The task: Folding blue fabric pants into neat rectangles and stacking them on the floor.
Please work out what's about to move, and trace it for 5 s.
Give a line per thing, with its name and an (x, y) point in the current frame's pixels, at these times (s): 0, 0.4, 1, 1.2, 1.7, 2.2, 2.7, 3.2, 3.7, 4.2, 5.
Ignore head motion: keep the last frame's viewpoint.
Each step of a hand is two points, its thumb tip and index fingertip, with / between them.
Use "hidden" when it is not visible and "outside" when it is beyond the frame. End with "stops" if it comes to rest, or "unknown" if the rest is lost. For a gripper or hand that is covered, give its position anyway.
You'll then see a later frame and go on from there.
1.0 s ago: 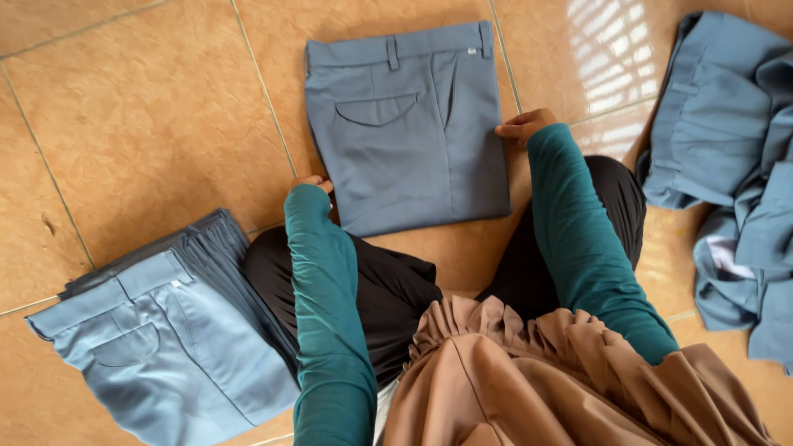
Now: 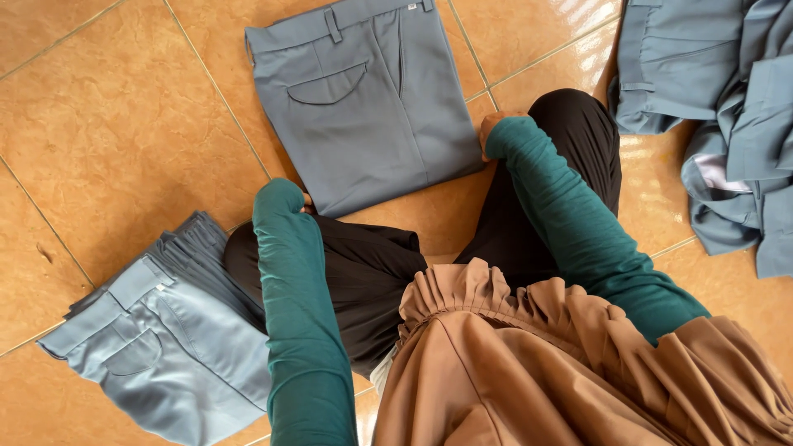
folded blue pants: (365, 105) (370, 104) (360, 97) (360, 97) (360, 97) (360, 97) (360, 97) (360, 97) (381, 107) (376, 107) (181, 232)
left hand: (292, 182)/(282, 175) (292, 187)/(279, 177) (428, 136)/(426, 102) (393, 92)/(392, 55) (399, 72)/(400, 37) (420, 109)/(410, 76) (419, 115)/(408, 82) (317, 137)/(278, 130) (336, 133)/(315, 147) (320, 122)/(309, 134) (105, 250)/(91, 254)
right hand: (474, 160)/(482, 145) (474, 141)/(480, 129) (418, 106)/(421, 74) (416, 107)/(421, 74) (415, 105)/(421, 73) (417, 105)/(422, 72) (412, 82)/(417, 50) (433, 68)/(436, 40) (445, 78)/(464, 69) (441, 71)/(457, 66) (233, 181)/(245, 170)

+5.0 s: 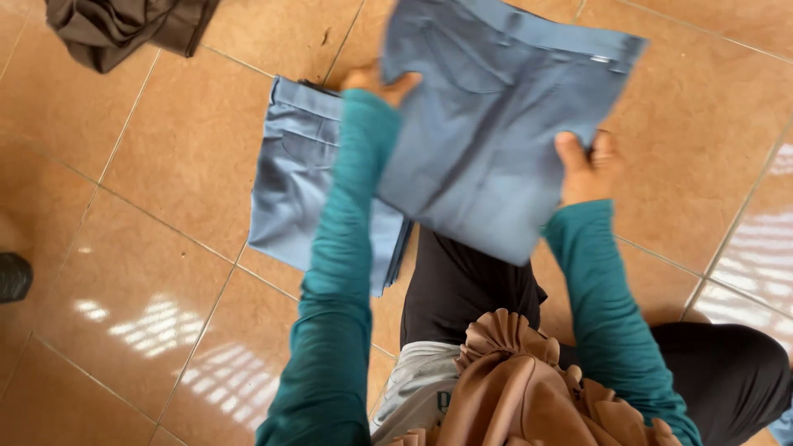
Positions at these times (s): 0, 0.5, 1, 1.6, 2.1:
folded blue pants: (496, 124) (335, 186) stops
left hand: (420, 77)/(395, 68) (272, 173)/(255, 175) (315, 159)/(274, 135) (392, 172)/(373, 148) (400, 173)/(378, 148)
right hand: (564, 136)/(574, 139) (391, 202)/(405, 203) (417, 165)/(433, 133) (400, 170)/(390, 138) (405, 171)/(398, 136)

